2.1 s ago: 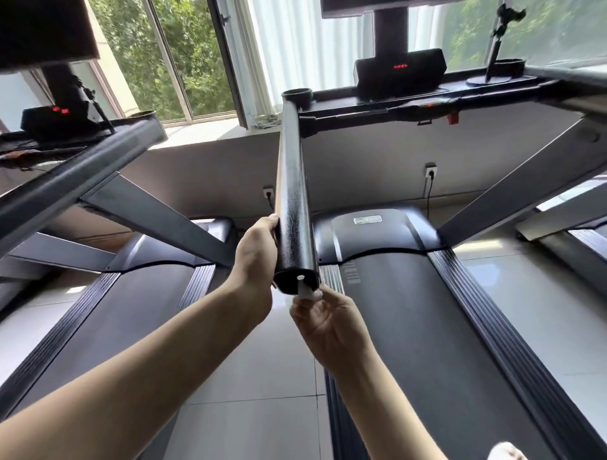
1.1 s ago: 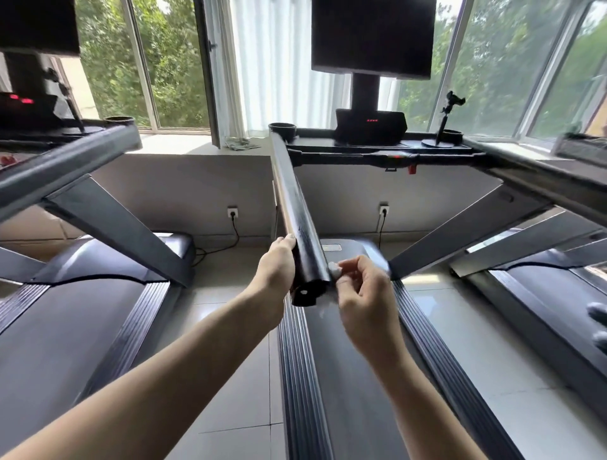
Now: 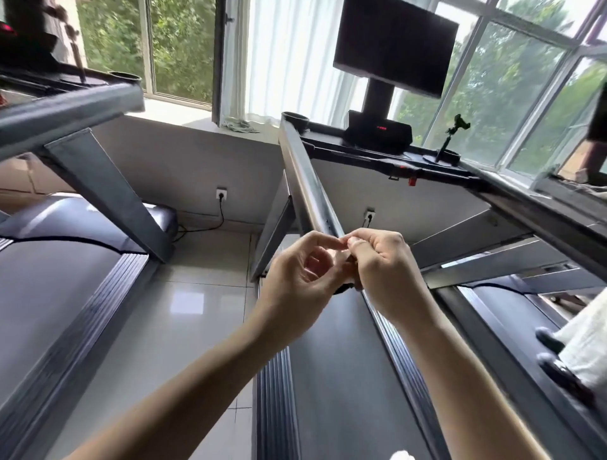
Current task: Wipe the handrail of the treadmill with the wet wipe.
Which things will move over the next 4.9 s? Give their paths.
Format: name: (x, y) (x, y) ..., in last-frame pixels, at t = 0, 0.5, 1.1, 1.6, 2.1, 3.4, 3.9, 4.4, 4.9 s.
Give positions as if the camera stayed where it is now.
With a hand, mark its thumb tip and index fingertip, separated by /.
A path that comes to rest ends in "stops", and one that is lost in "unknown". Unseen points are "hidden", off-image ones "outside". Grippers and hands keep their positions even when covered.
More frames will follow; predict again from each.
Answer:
white wet wipe: (345, 255) (332, 253) (321, 255) (310, 261) (316, 291) (305, 261) (302, 218) (301, 206) (318, 211)
left hand: (350, 262)/(346, 256) (320, 259)/(320, 268) (317, 261)/(316, 280) (308, 269)/(312, 286) (312, 283)/(318, 295) (309, 261)/(308, 261) (306, 237)/(305, 234) (305, 214)/(303, 216) (323, 224)/(328, 229)
right hand: (353, 239)/(338, 258) (360, 251)/(345, 253) (360, 245)/(344, 253) (357, 240)/(344, 253) (344, 241)/(348, 249) (360, 256)/(347, 249) (360, 261)/(348, 249) (362, 263)/(355, 253) (368, 253)/(351, 251)

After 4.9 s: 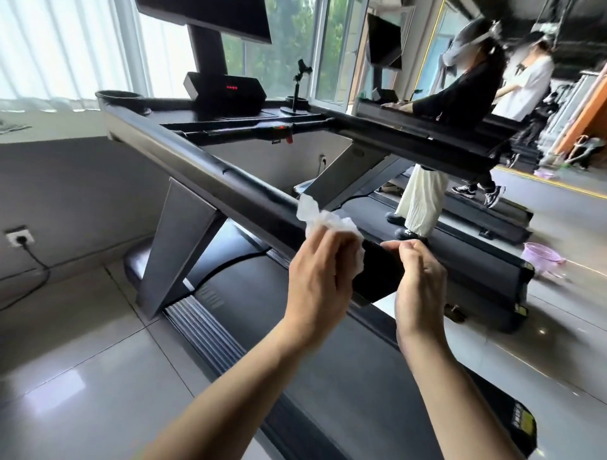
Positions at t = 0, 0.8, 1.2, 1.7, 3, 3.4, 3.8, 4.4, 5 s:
white wet wipe: (329, 225) (318, 206) (332, 209) (337, 213) (293, 224) (273, 218) (258, 222) (321, 266) (332, 291)
left hand: (349, 238)/(350, 239) (334, 215)/(335, 220) (331, 193)/(333, 188) (338, 215)/(330, 220) (292, 223)/(289, 236) (267, 210)/(266, 219) (250, 215)/(252, 225) (312, 258)/(312, 267) (323, 284)/(334, 296)
right hand: (407, 245)/(381, 249) (379, 230)/(385, 256) (337, 215)/(347, 226) (360, 213)/(349, 209) (341, 237)/(335, 226) (337, 242)/(334, 228) (333, 244)/(332, 229) (331, 238)/(332, 229) (333, 226)/(334, 227)

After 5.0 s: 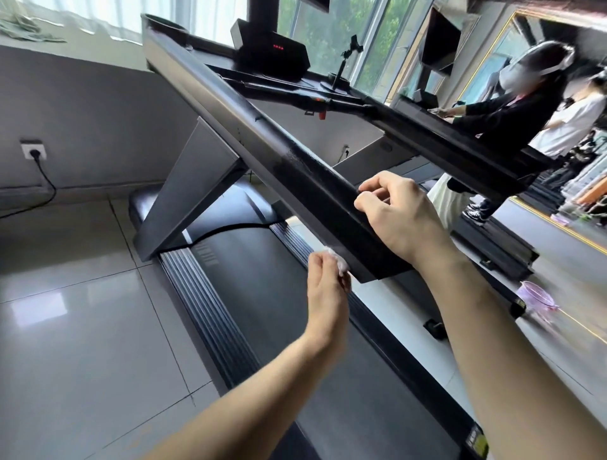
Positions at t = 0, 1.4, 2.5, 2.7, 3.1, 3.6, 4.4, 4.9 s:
white wet wipe: (338, 262) (285, 207) (244, 147) (274, 174) (259, 151) (274, 147) (262, 111) (244, 112)
left hand: (330, 253)/(339, 267) (284, 205)/(280, 207) (242, 149)/(243, 159) (269, 172)/(267, 182) (257, 142)/(252, 151) (268, 138)/(271, 144) (259, 101)/(252, 113) (240, 110)/(241, 110)
right hand: (358, 194)/(358, 197) (313, 152)/(332, 176) (317, 156)/(331, 182) (318, 159)/(331, 183) (319, 156)/(330, 184) (325, 163)/(332, 185) (327, 162)/(334, 187) (338, 173)/(337, 186)

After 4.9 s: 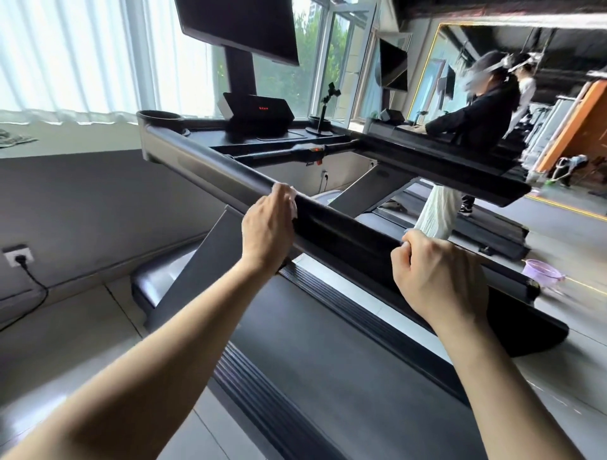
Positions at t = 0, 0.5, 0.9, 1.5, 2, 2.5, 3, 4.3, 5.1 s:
white wet wipe: (291, 201) (280, 208) (269, 223) (269, 230) (303, 262) (332, 274) (384, 308) (291, 230) (282, 235)
left hand: (286, 200)/(287, 200) (279, 212)/(276, 209) (271, 223)/(268, 220) (276, 231)/(274, 229) (302, 267)/(307, 264) (330, 283)/(330, 271) (385, 323)/(388, 311) (281, 234)/(287, 229) (273, 238)/(280, 236)
right hand: (413, 247)/(415, 260) (414, 246)/(417, 261) (416, 245)/(420, 263) (414, 243)/(419, 262) (412, 240)/(418, 260) (412, 241)/(415, 258) (409, 240)/(413, 256) (304, 221)/(328, 204) (297, 223)/(329, 203)

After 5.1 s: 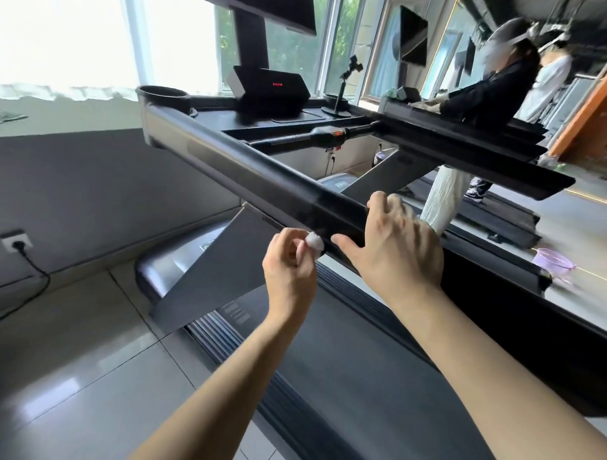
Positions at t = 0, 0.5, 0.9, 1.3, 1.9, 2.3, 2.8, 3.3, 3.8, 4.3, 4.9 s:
white wet wipe: (314, 243) (260, 203) (254, 197) (303, 231) (270, 218) (270, 214) (320, 235) (259, 194) (309, 225) (362, 257) (336, 232)
left hand: (303, 246)/(312, 244) (253, 206)/(259, 207) (250, 193)/(251, 201) (295, 238)/(302, 236) (268, 219)/(271, 219) (268, 217)/(274, 217) (252, 173)/(249, 148) (235, 162)/(257, 151) (234, 161)/(255, 151) (244, 150)/(253, 145) (242, 154)/(256, 144)
right hand: (335, 230)/(375, 207) (335, 230)/(373, 209) (336, 232)/(375, 211) (335, 233)/(375, 213) (344, 228)/(376, 215) (260, 223)/(267, 199) (327, 241)/(326, 236) (261, 195)/(262, 197) (309, 231)/(311, 227) (363, 263)/(365, 254) (340, 241)/(341, 230)

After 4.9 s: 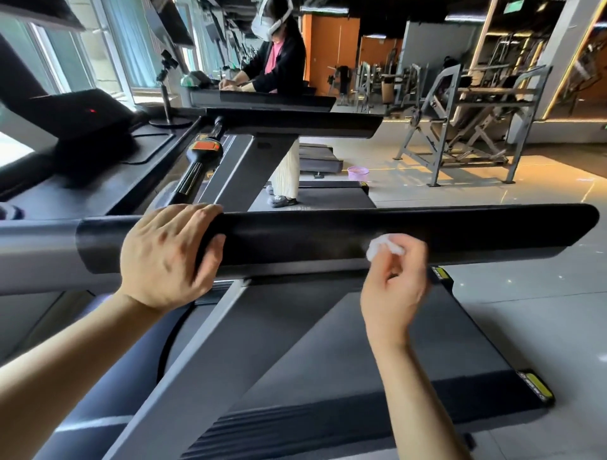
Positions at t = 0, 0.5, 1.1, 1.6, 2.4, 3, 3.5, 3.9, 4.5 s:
white wet wipe: (382, 248) (256, 258) (253, 236) (320, 216) (262, 221) (283, 257) (266, 248) (280, 225) (191, 219)
left hand: (220, 231)/(215, 208) (213, 226)/(213, 208) (217, 228)/(212, 208) (218, 228)/(212, 208) (218, 232)/(212, 209) (219, 231)/(211, 209) (218, 232)/(211, 210) (220, 233)/(212, 210) (163, 250)/(137, 208)
right hand: (392, 253)/(390, 242) (272, 249)/(261, 257) (267, 233)/(262, 219) (332, 215)/(326, 215) (277, 217)/(276, 225) (297, 253)/(290, 232) (284, 251)/(271, 255) (295, 218)/(284, 213) (205, 219)/(209, 231)

